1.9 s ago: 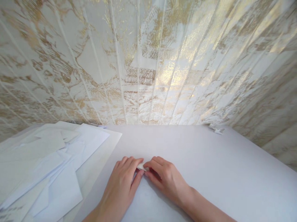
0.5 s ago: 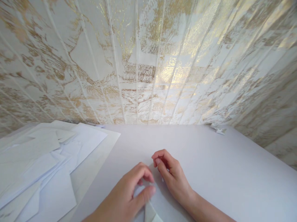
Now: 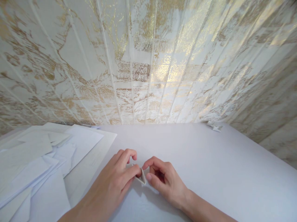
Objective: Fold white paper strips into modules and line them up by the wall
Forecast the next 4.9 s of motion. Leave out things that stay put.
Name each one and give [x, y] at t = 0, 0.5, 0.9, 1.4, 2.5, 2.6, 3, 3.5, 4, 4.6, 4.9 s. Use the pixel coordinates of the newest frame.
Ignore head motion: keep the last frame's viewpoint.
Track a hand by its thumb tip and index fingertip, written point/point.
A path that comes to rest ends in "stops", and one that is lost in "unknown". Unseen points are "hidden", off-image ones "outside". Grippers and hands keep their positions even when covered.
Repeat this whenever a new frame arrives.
small folded white paper boat: [142, 177] [145, 181] [144, 172] [143, 170] [142, 170] [143, 171] [142, 174] [149, 168] [139, 165] [140, 171] [141, 173]
left hand: [131, 173]/[138, 182] [136, 175]/[144, 168] [147, 175]/[146, 172] [147, 172]/[145, 167] [142, 172]/[139, 171] [142, 171]/[139, 175] [141, 168]/[137, 169] [142, 170]/[143, 175] [140, 161]/[143, 164] [143, 166]/[142, 179] [144, 170]/[143, 181]
right hand: [146, 174]/[144, 172] [148, 175]/[136, 172] [152, 173]/[136, 177] [149, 174]/[138, 179] [146, 171]/[145, 172] [145, 171]/[145, 173] [145, 172]/[150, 170] [145, 170]/[149, 171] [150, 175]/[140, 168] [142, 176]/[140, 179] [142, 176]/[149, 178]

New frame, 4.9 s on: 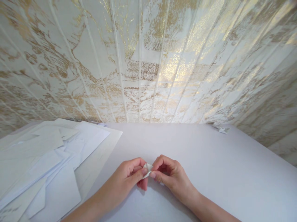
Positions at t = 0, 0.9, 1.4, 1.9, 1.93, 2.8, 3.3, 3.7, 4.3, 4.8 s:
small folded white paper boat: [148, 170] [148, 172] [147, 166] [149, 170] [148, 170] [150, 164] [149, 162] [151, 165] [149, 168] [148, 168]
left hand: [151, 167]/[149, 178] [152, 171]/[150, 182] [150, 171]/[152, 167] [145, 168]/[146, 168] [144, 167]/[145, 169] [143, 162]/[142, 166] [140, 161]/[139, 165] [143, 168]/[143, 157] [150, 170]/[148, 175] [148, 166]/[149, 176]
right hand: [149, 173]/[155, 175] [150, 170]/[151, 171] [153, 161]/[153, 165] [152, 165]/[154, 169] [152, 166]/[153, 170] [155, 159]/[158, 165] [149, 171]/[153, 159] [151, 167]/[154, 169] [151, 165]/[154, 170] [150, 169]/[149, 166]

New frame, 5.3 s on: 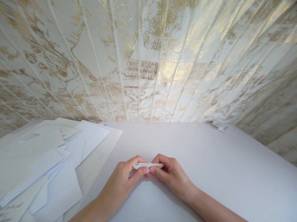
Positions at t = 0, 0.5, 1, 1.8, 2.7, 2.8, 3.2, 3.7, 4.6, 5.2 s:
small folded white paper boat: [148, 165] [150, 163] [147, 164] [147, 169] [148, 166] [149, 165] [153, 164] [152, 164] [173, 140] [225, 131]
left hand: [150, 167]/[150, 173] [145, 159]/[146, 162] [144, 161]/[144, 161] [142, 175]/[147, 172] [146, 174]/[147, 163] [144, 172]/[144, 160] [145, 169]/[145, 176] [144, 167]/[145, 171] [143, 167]/[145, 163] [142, 167]/[144, 164]
right hand: [148, 168]/[152, 173] [155, 165]/[151, 166] [157, 163]/[151, 156] [157, 167]/[151, 159] [156, 160]/[154, 158] [157, 159]/[155, 159] [158, 157]/[156, 157] [160, 162]/[158, 163] [175, 147]/[174, 148] [227, 136]/[229, 134]

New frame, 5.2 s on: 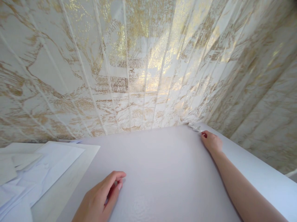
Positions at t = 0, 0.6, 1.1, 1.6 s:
small folded white paper boat: [199, 131] [204, 134] stops

